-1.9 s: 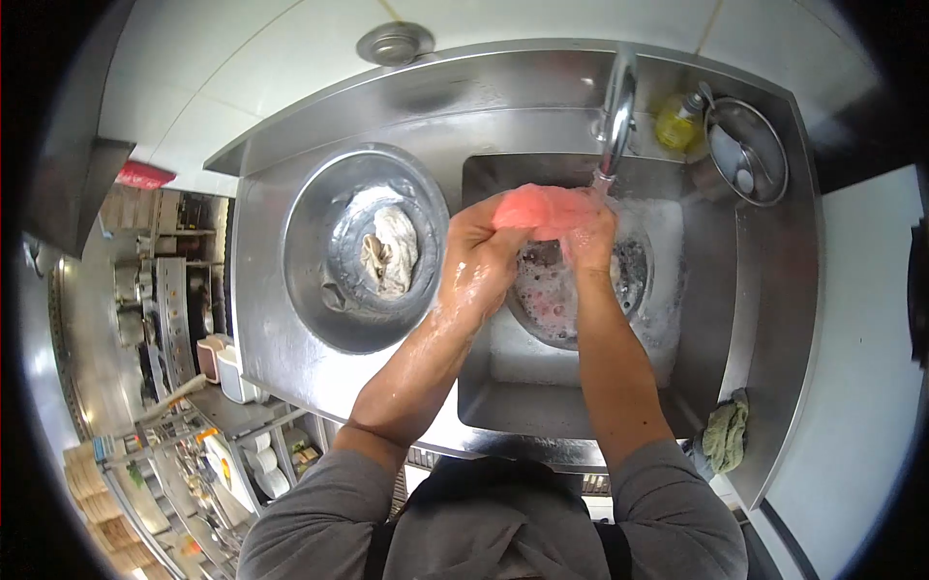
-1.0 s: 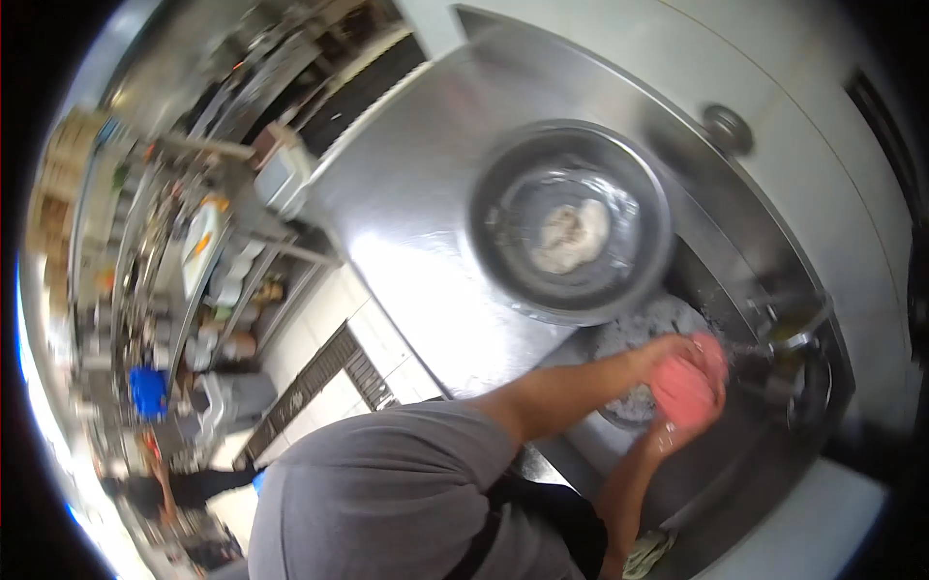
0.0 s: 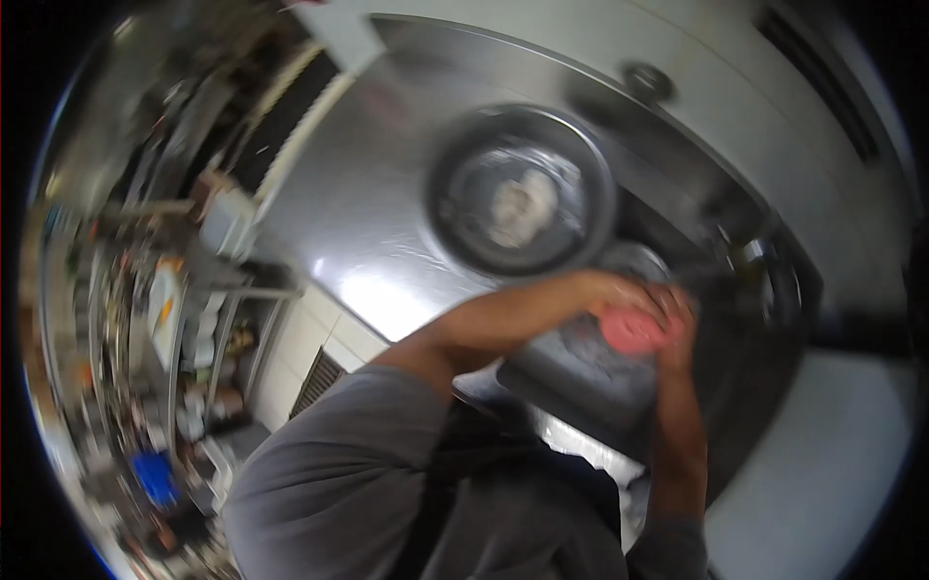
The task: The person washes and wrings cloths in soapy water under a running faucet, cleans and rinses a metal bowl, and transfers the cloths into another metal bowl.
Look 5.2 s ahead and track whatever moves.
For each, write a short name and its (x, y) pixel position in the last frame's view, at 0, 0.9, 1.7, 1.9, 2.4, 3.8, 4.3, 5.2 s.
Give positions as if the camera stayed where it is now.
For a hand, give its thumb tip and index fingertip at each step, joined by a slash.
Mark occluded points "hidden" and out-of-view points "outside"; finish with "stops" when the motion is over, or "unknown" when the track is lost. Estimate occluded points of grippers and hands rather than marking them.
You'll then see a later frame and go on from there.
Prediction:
coral pink cloth: (634, 329) (616, 360) (490, 181) stops
off-white cloth: hidden hidden hidden (632, 298) (648, 307) (676, 293) (675, 287) (677, 260)
left hand: (666, 323)/(668, 322) (609, 348)/(627, 337) (654, 307)/(667, 296) (625, 330)/(639, 322) (656, 290)/(656, 289) (674, 285)/(683, 276) (708, 277)/(701, 266) (668, 242)/(671, 256)
right hand: (646, 304)/(651, 281) (612, 351)/(619, 344) (640, 417)/(653, 405) (648, 418)/(656, 409) (668, 379)/(673, 370) (706, 271)/(699, 268) (699, 293)/(713, 289) (693, 266)/(706, 254)

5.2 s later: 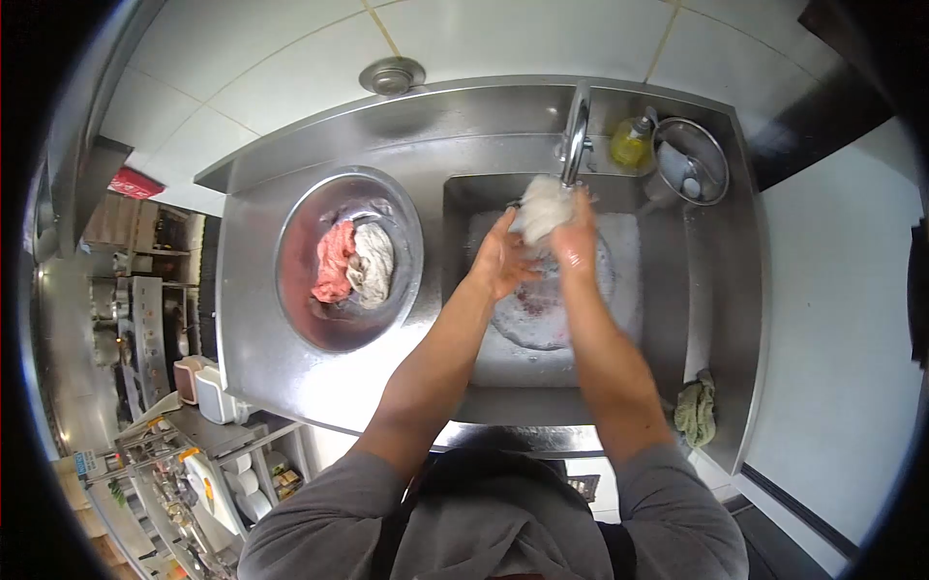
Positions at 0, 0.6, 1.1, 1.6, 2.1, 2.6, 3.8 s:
off-white cloth: (544, 209) (566, 275) (558, 282) (552, 327) (364, 253) stops
pink cloth: (554, 327) (554, 327) (554, 327) (554, 327) (554, 327) (549, 322) (585, 221)
left hand: (504, 207)/(524, 215) (571, 225)/(578, 234) (557, 307)/(569, 268) (528, 320)/(534, 307) (386, 281)/(347, 232) (558, 299)/(551, 293) (543, 223)/(551, 210)
right hand: (550, 209)/(557, 186) (551, 279)/(581, 252) (562, 273)/(553, 257) (529, 332)/(540, 310) (587, 346)/(596, 325) (608, 375)/(613, 359) (612, 202)/(611, 195)

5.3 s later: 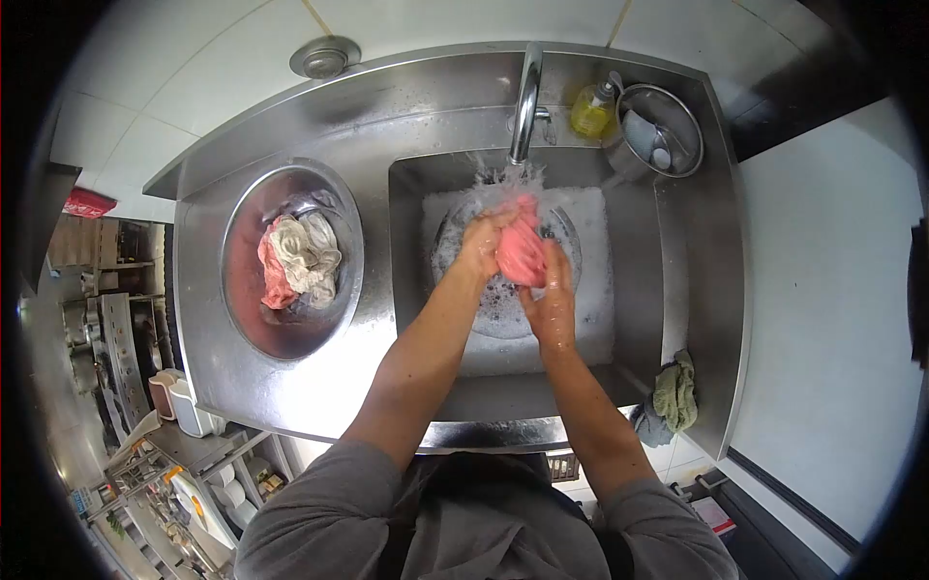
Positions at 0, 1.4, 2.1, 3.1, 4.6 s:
pink cloth: (520, 245) (505, 322) (340, 248) stops
dark red cloth: hidden hidden hidden (485, 213) (511, 249)
left hand: (516, 205)/(527, 203) (494, 319)/(493, 308) (448, 275)/(437, 235) (489, 201)/(489, 187) (503, 198)/(510, 194)
right hand: (522, 277)/(546, 234) (496, 332)/(494, 324) (568, 337)/(571, 325) (531, 212)/(529, 201) (506, 277)/(525, 235)

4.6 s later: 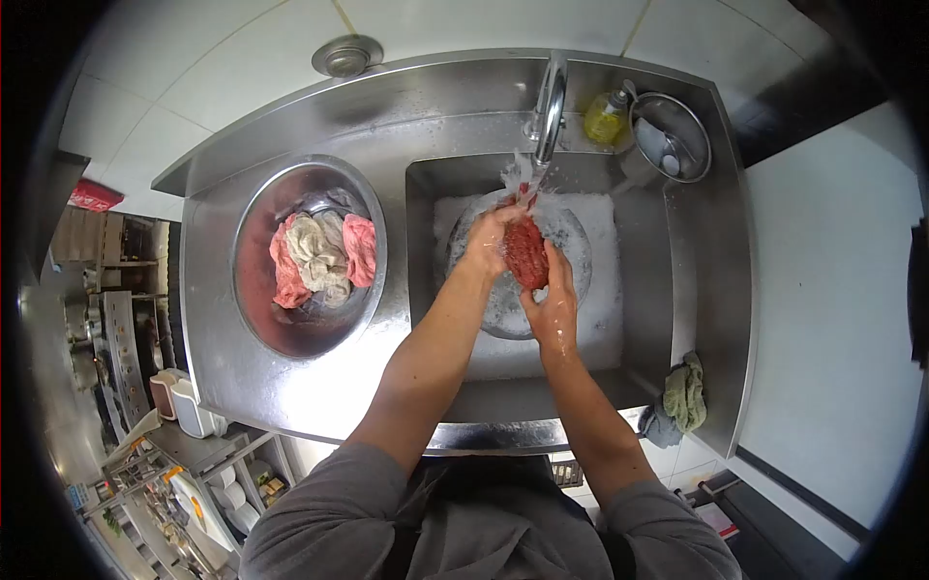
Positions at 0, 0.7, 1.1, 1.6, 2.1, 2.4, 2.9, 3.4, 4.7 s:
dark red cloth: (525, 251) (519, 287) (526, 276) (412, 241) (301, 322) stops
dark gray cloth: hidden hidden hidden hidden (521, 246) (540, 250) (528, 222) (572, 209) (549, 223)
left hand: (522, 200)/(527, 196) (528, 290)/(533, 271) (506, 285)/(512, 258) (381, 263)/(371, 236) (512, 256)/(514, 237) (532, 242)/(524, 227) (539, 212)/(540, 193) (506, 193)/(513, 192) (530, 196)/(544, 195)
right hand: (525, 277)/(544, 236) (523, 264)/(522, 255) (510, 282)/(511, 270) (479, 247)/(485, 211) (575, 271)/(573, 266) (597, 326)/(595, 320) (529, 210)/(534, 193) (627, 182)/(615, 173) (538, 202)/(540, 217)

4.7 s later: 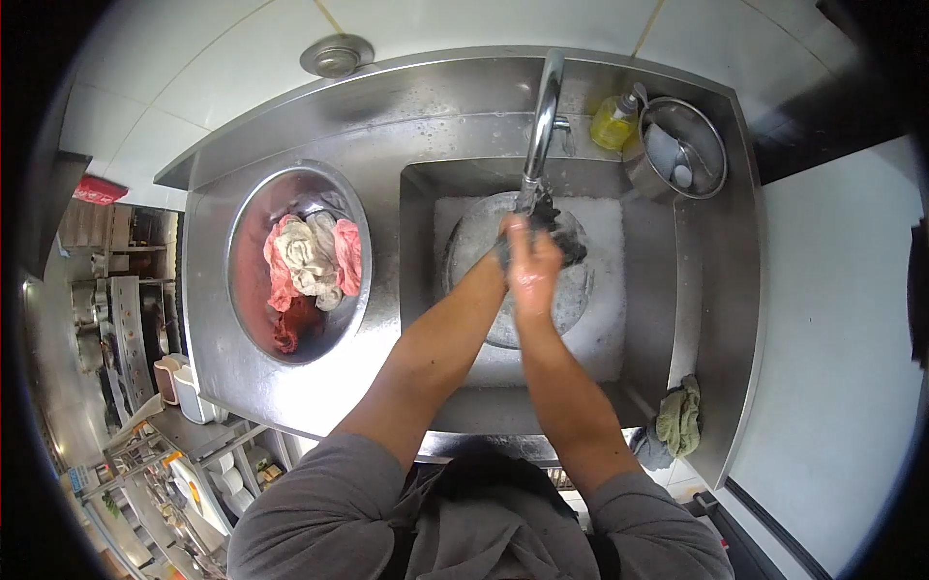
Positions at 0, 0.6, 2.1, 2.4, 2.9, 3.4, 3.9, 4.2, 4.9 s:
dark gray cloth: (546, 236) (486, 222) (515, 298) (522, 336) (493, 375) (528, 318) (521, 322) (434, 260) (322, 318)
left hand: (528, 205)/(544, 205) (451, 205)/(465, 201) (503, 352)/(518, 303) (494, 349)/(498, 329) (481, 403)/(483, 410) (492, 342)/(502, 319) (489, 327)/(489, 312) (383, 307)/(365, 278) (551, 210)/(551, 204)
right hand: (531, 217)/(535, 230) (516, 226)/(515, 207) (521, 309)/(515, 298) (511, 347)/(514, 337) (502, 377)/(484, 364) (519, 328)/(522, 324) (487, 359)/(492, 348) (477, 286)/(491, 258) (595, 251)/(603, 245)

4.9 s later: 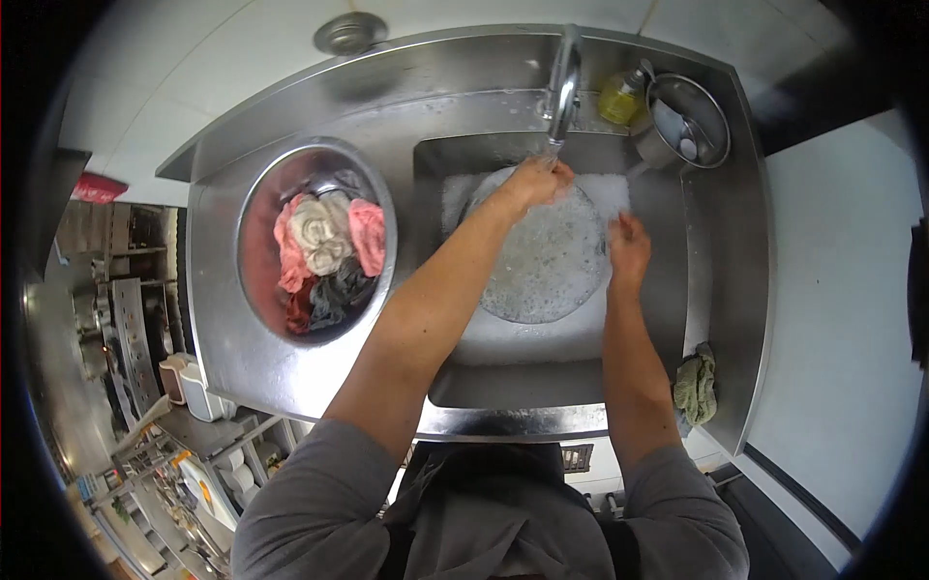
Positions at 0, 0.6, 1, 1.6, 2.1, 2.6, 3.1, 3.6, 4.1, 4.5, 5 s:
large metal bowl: (536, 246) (537, 254) (567, 269) (650, 235) (542, 272) (508, 243) (572, 208) (535, 262) (520, 241) (478, 255) (556, 256)
left hand: (566, 179)/(566, 175) (566, 186)/(564, 182) (559, 190)/(562, 192) (571, 152)/(557, 124) (467, 221)/(458, 198) (496, 238)/(498, 221) (507, 193)/(502, 185) (462, 295)/(451, 287) (449, 257)/(428, 229) (450, 264)/(440, 273) (447, 266)/(439, 268)
right hand: (609, 219)/(616, 214) (591, 281)/(591, 278) (615, 281)/(623, 282) (650, 322)/(664, 345) (629, 261)/(637, 257) (519, 122)/(517, 147) (643, 273)/(661, 269) (615, 301)/(622, 294) (543, 205)/(544, 194) (513, 167)/(523, 138) (645, 297)/(648, 287)

